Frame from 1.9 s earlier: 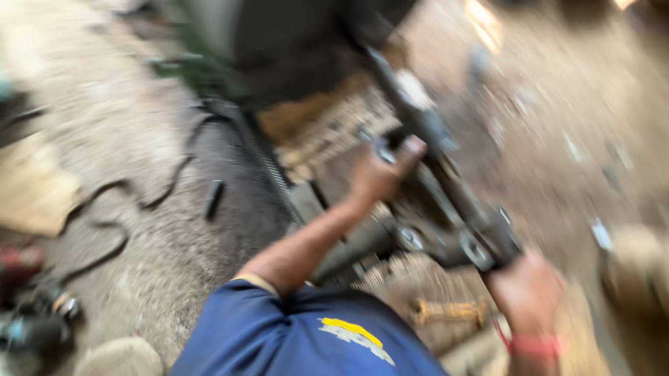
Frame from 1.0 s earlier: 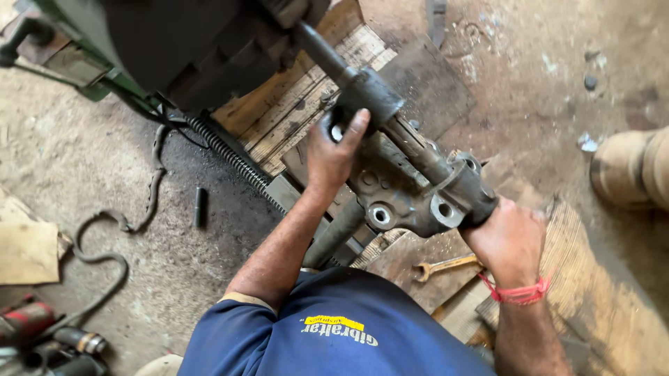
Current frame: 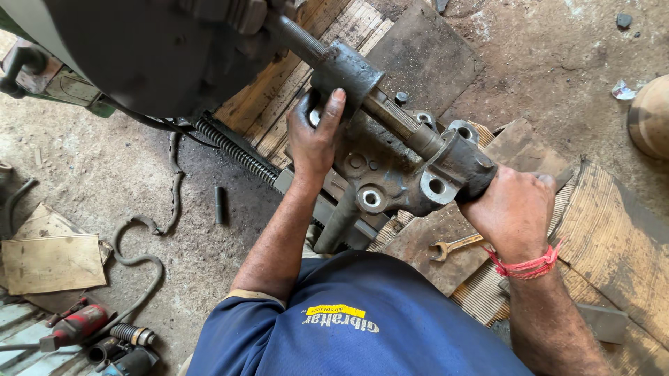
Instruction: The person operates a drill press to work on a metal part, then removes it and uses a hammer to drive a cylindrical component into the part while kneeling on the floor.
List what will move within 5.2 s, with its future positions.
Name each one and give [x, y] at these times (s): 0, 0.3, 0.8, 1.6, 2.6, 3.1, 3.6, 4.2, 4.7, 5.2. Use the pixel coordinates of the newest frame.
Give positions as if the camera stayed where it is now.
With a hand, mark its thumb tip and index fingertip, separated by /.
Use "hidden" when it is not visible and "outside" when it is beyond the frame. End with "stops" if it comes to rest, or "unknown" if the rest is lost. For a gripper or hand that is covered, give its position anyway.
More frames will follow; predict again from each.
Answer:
cast metal steering knuckle: [391, 148] [391, 149] [388, 146] [398, 142] [413, 140] [406, 150] [409, 145] [411, 142] [410, 143] [416, 144]
long steel pipe: [338, 221] [338, 223] [338, 225] [338, 243] [330, 244] [331, 251] [330, 248] stops
left hand: [340, 96]/[341, 103] [340, 96]/[339, 98] [337, 95]/[338, 99] [343, 71]/[355, 68] [363, 65]/[376, 48] [349, 75]/[362, 72] [350, 74]/[369, 69] stops
right hand: [462, 186]/[485, 192] [463, 186]/[488, 192] [461, 185]/[488, 196] [470, 192]/[501, 188] [485, 197]/[506, 185] [478, 207]/[503, 198] [482, 204]/[506, 193] stops

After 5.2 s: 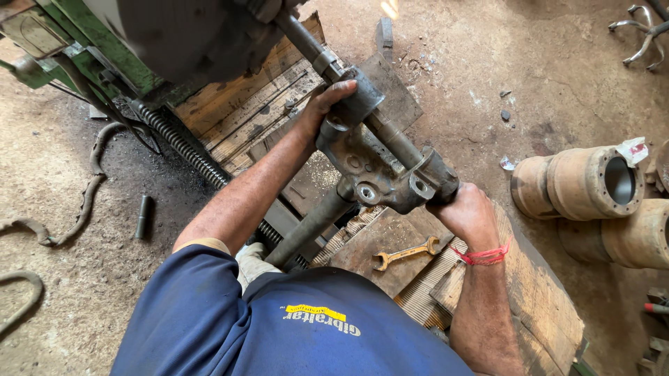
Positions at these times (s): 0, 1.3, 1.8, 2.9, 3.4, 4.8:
cast metal steering knuckle: [380, 155] [386, 169] [385, 177] [415, 188] [398, 182] [398, 182]
long steel pipe: [308, 228] [317, 236] [316, 239] [331, 245] [324, 240] [324, 240]
left hand: [348, 87]/[355, 89] [358, 104]/[366, 107] [351, 111]/[357, 112] [387, 128]/[391, 127] [286, 167]/[289, 160] [183, 149]/[165, 150]
right hand: [429, 204]/[443, 200] [420, 210]/[426, 200] [419, 216]/[425, 209] [448, 234]/[457, 217] [422, 233]/[419, 233] outside

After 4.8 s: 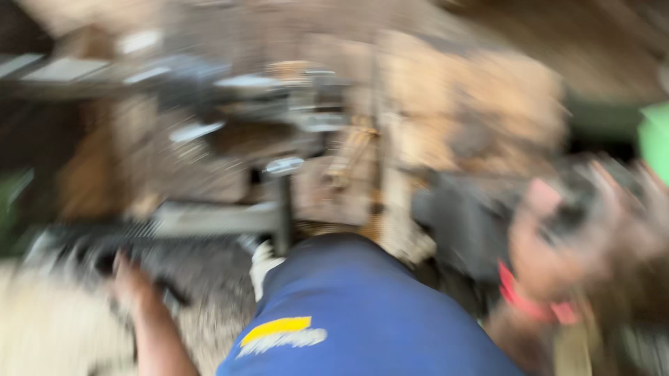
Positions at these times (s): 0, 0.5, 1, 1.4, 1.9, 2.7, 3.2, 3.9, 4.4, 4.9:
cast metal steering knuckle: [256, 115] [256, 115] [256, 115] [256, 115] [266, 115] [270, 105] [261, 104] [274, 122] [279, 119] [263, 106]
long steel pipe: [280, 214] [280, 214] [280, 214] [277, 201] [285, 213] [287, 203] [287, 213] [278, 256] [242, 319] [151, 292]
right hand: [539, 189]/[584, 175] [381, 135]/[387, 118] [351, 192]/[348, 178] [333, 173]/[340, 159] [361, 93]/[362, 63] [329, 59]/[326, 52] [297, 164]/[290, 145] [266, 177]/[262, 154] [264, 175]/[267, 162] [271, 149]/[275, 129]

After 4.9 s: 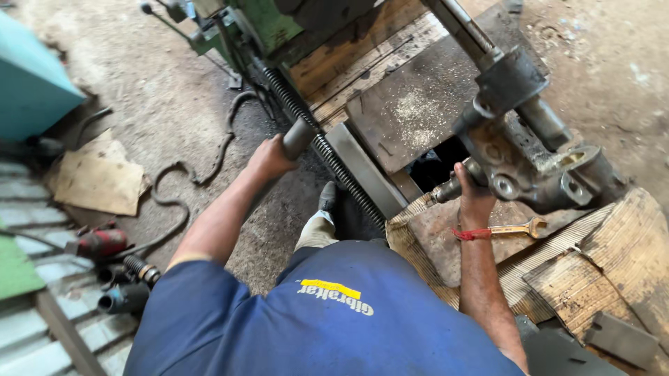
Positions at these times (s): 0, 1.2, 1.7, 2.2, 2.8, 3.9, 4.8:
cast metal steering knuckle: [528, 141] [504, 150] [547, 121] [562, 109] [536, 97] [584, 154] [440, 261]
long steel pipe: [277, 162] [327, 95] [317, 100] stops
left hand: [298, 165]/[284, 142] [372, 63]/[372, 63] [490, 78]/[512, 90] [496, 74]/[527, 93] [500, 78]/[527, 97] [494, 97]/[510, 109] [467, 205]/[467, 230]
right hand: [458, 168]/[477, 159] [452, 195]/[462, 190] [608, 196]/[591, 166] [638, 176]/[614, 141] [632, 173]/[604, 140] [624, 208]/[615, 189] [463, 357]/[478, 333]

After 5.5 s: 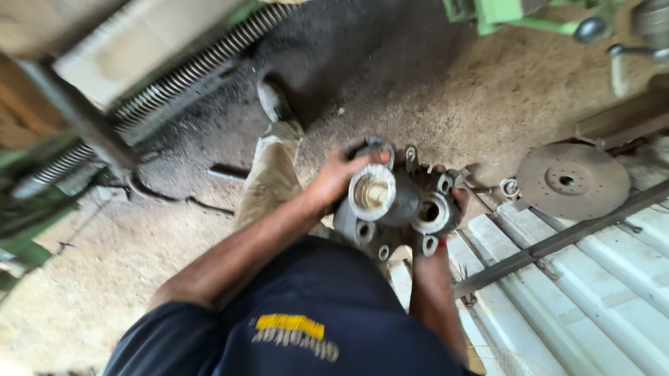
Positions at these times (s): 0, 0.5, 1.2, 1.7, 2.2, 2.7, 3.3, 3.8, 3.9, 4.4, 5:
cast metal steering knuckle: [395, 204] [410, 253] [336, 179] [324, 144] [323, 123] [323, 128] [323, 117] stops
left hand: [382, 156]/[385, 146] [403, 208]/[405, 203] [310, 151]/[316, 153] [322, 117]/[324, 115] [335, 109]/[326, 99] [334, 121]/[329, 111] [327, 106]/[327, 101] [322, 127]/[320, 119] [318, 133]/[316, 129] [324, 162]/[336, 165] [314, 203]/[306, 193]
right hand: [460, 184]/[450, 164] [466, 246]/[453, 227] [380, 161]/[367, 153] [355, 135]/[343, 130] [349, 123]/[339, 114] [361, 183]/[357, 180] [359, 185]/[353, 179] [349, 180]/[345, 180] [344, 176]/[339, 177] [338, 167]/[338, 152] [472, 126]/[460, 114]

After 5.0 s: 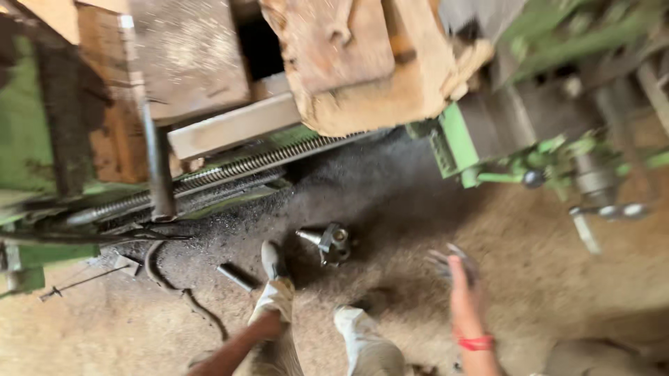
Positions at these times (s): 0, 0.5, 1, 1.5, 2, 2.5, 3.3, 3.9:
short steel cylindrical pin: [238, 277] [238, 277] [238, 277] [238, 277] [238, 277] [236, 277] [299, 273] [309, 267]
left hand: [296, 315]/[293, 303] [248, 295]/[246, 289] [213, 361]/[213, 363] outside outside [255, 273]/[240, 285] [289, 285]/[293, 267] [256, 270]/[250, 261]
right hand: [454, 260]/[445, 250] [379, 322]/[384, 302] [334, 294]/[335, 276] [397, 354]/[391, 350] outside [310, 301]/[313, 299] [309, 268]/[303, 259] [324, 276]/[324, 264]

